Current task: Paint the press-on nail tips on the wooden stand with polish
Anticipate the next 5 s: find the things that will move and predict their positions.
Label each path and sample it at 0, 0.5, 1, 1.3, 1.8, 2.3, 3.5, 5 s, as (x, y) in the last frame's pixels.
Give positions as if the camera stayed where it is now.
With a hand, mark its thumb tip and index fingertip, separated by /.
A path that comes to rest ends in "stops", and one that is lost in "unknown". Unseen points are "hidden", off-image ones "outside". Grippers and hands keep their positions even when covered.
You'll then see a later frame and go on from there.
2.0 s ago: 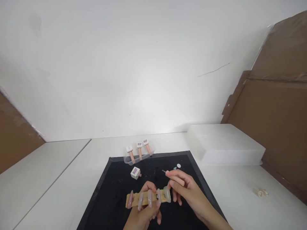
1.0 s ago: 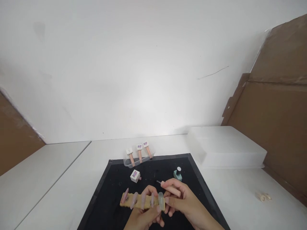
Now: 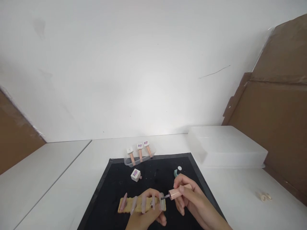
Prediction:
wooden stand with press-on nail tips: (142, 204) (143, 203) (142, 201) (141, 202) (138, 205) (139, 204) (145, 206) (151, 210)
nail polish brush with peach handle: (178, 192) (175, 196) (173, 195) (172, 197) (172, 199) (170, 200) (183, 188) (181, 190)
left hand: (163, 200)/(161, 200) (164, 199)/(162, 198) (164, 196)/(161, 196) (163, 196)/(161, 196) (162, 197)/(160, 198) (161, 198)/(159, 198) (166, 203)/(162, 203) (172, 212)/(169, 211)
right hand: (178, 182)/(176, 191) (173, 189)/(173, 194) (172, 197)/(173, 196) (172, 202)/(172, 203) (174, 203)/(169, 198) (176, 201)/(173, 214) (185, 176)/(180, 186) (181, 181)/(182, 198)

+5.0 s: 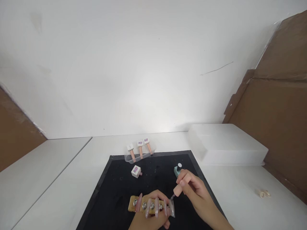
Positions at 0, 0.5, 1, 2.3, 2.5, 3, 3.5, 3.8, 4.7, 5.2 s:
wooden stand with press-on nail tips: (150, 206) (154, 209) (156, 208) (158, 209) (159, 210) (153, 207) (150, 208) (150, 205) (150, 207) (150, 200)
nail polish brush with peach handle: (180, 187) (179, 191) (179, 195) (180, 194) (180, 192) (181, 193) (182, 184) (182, 197) (182, 185) (180, 194)
left hand: (172, 208)/(168, 207) (170, 211)/(171, 210) (167, 207)/(171, 207) (167, 203)/(171, 207) (168, 204)/(171, 208) (170, 206)/(170, 206) (173, 214)/(168, 210) (173, 212)/(167, 206) (172, 214)/(168, 211) (167, 204)/(165, 205)
right hand: (181, 178)/(182, 195) (175, 184)/(181, 201) (174, 189)/(184, 205) (173, 193)/(182, 203) (173, 191)/(179, 201) (179, 183)/(184, 200) (184, 177)/(181, 187) (184, 189)/(179, 197) (183, 177)/(180, 185) (184, 188)/(177, 192)

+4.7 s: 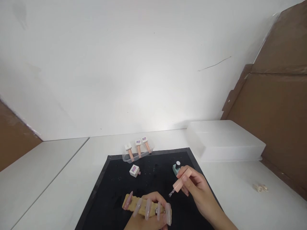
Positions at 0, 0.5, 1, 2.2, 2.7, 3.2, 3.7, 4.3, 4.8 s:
wooden stand with press-on nail tips: (146, 208) (145, 201) (145, 200) (144, 204) (146, 210) (145, 210) (151, 211) stops
nail polish brush with peach handle: (181, 182) (179, 192) (177, 189) (182, 179) (183, 182) (181, 191) (179, 190) (179, 193) (179, 193)
left hand: (170, 216)/(166, 211) (165, 205)/(162, 205) (165, 205)/(162, 203) (167, 210)/(163, 209) (168, 201)/(166, 201) (165, 194)/(164, 194) (166, 198)/(164, 195) (163, 196)/(163, 195) (162, 195)/(162, 194)
right hand: (182, 174)/(179, 182) (182, 185)/(175, 190) (177, 184)/(175, 187) (185, 172)/(179, 178) (179, 176)/(177, 187) (174, 186)/(173, 198) (175, 189)/(170, 195) (172, 189)/(170, 197) (172, 189)/(171, 198)

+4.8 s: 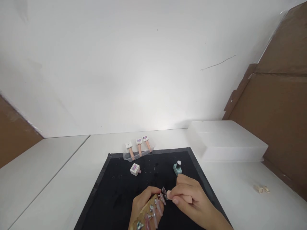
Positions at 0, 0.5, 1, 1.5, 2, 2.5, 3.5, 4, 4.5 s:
wooden stand with press-on nail tips: (149, 213) (146, 213) (143, 210) (140, 207) (139, 207) (139, 206) (138, 204) stops
nail polish brush with peach handle: (178, 197) (179, 192) (179, 191) (180, 196) (181, 198) (175, 192) (171, 192) stops
right hand: (171, 194)/(170, 202) (175, 189)/(170, 196) (177, 186)/(172, 196) (180, 187)/(173, 198) (183, 183)/(175, 199) (173, 186)/(171, 190) (172, 194)/(168, 195) (175, 194)/(169, 196) (176, 191)/(169, 199)

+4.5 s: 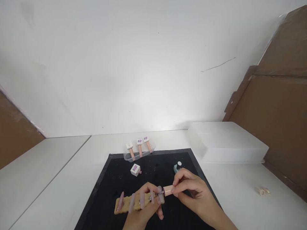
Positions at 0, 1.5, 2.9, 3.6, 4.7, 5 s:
wooden stand with press-on nail tips: (139, 201) (140, 207) (143, 202) (145, 205) stops
nail polish brush with peach handle: (172, 189) (181, 180) (178, 191) (176, 189) (177, 193) (181, 198)
right hand: (176, 189)/(170, 196) (182, 180)/(180, 180) (173, 186)/(175, 193) (172, 189)/(175, 195) (174, 192)/(177, 204) (179, 193)/(185, 206)

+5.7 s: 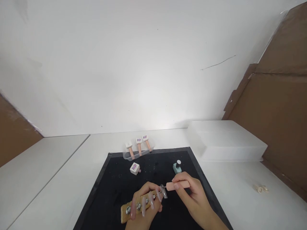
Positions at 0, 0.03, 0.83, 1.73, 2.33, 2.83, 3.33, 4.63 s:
wooden stand with press-on nail tips: (142, 204) (142, 204) (140, 201) (148, 203) (152, 205) (152, 204) (154, 205) (145, 206)
nail polish brush with peach handle: (176, 185) (176, 186) (177, 187) (179, 189) (176, 190) (178, 193) (175, 192) (179, 182)
left hand: (163, 189)/(161, 194) (163, 189)/(161, 194) (163, 189)/(159, 194) (171, 205)/(166, 204) (171, 208)/(169, 207) (170, 205)/(167, 205) (170, 207)/(168, 207) (168, 213)/(164, 211)
right hand: (175, 182)/(172, 188) (174, 182)/(173, 190) (174, 181)/(171, 188) (179, 175)/(176, 185) (174, 180)/(176, 194) (175, 181)/(180, 196) (172, 184)/(178, 202) (183, 173)/(177, 178)

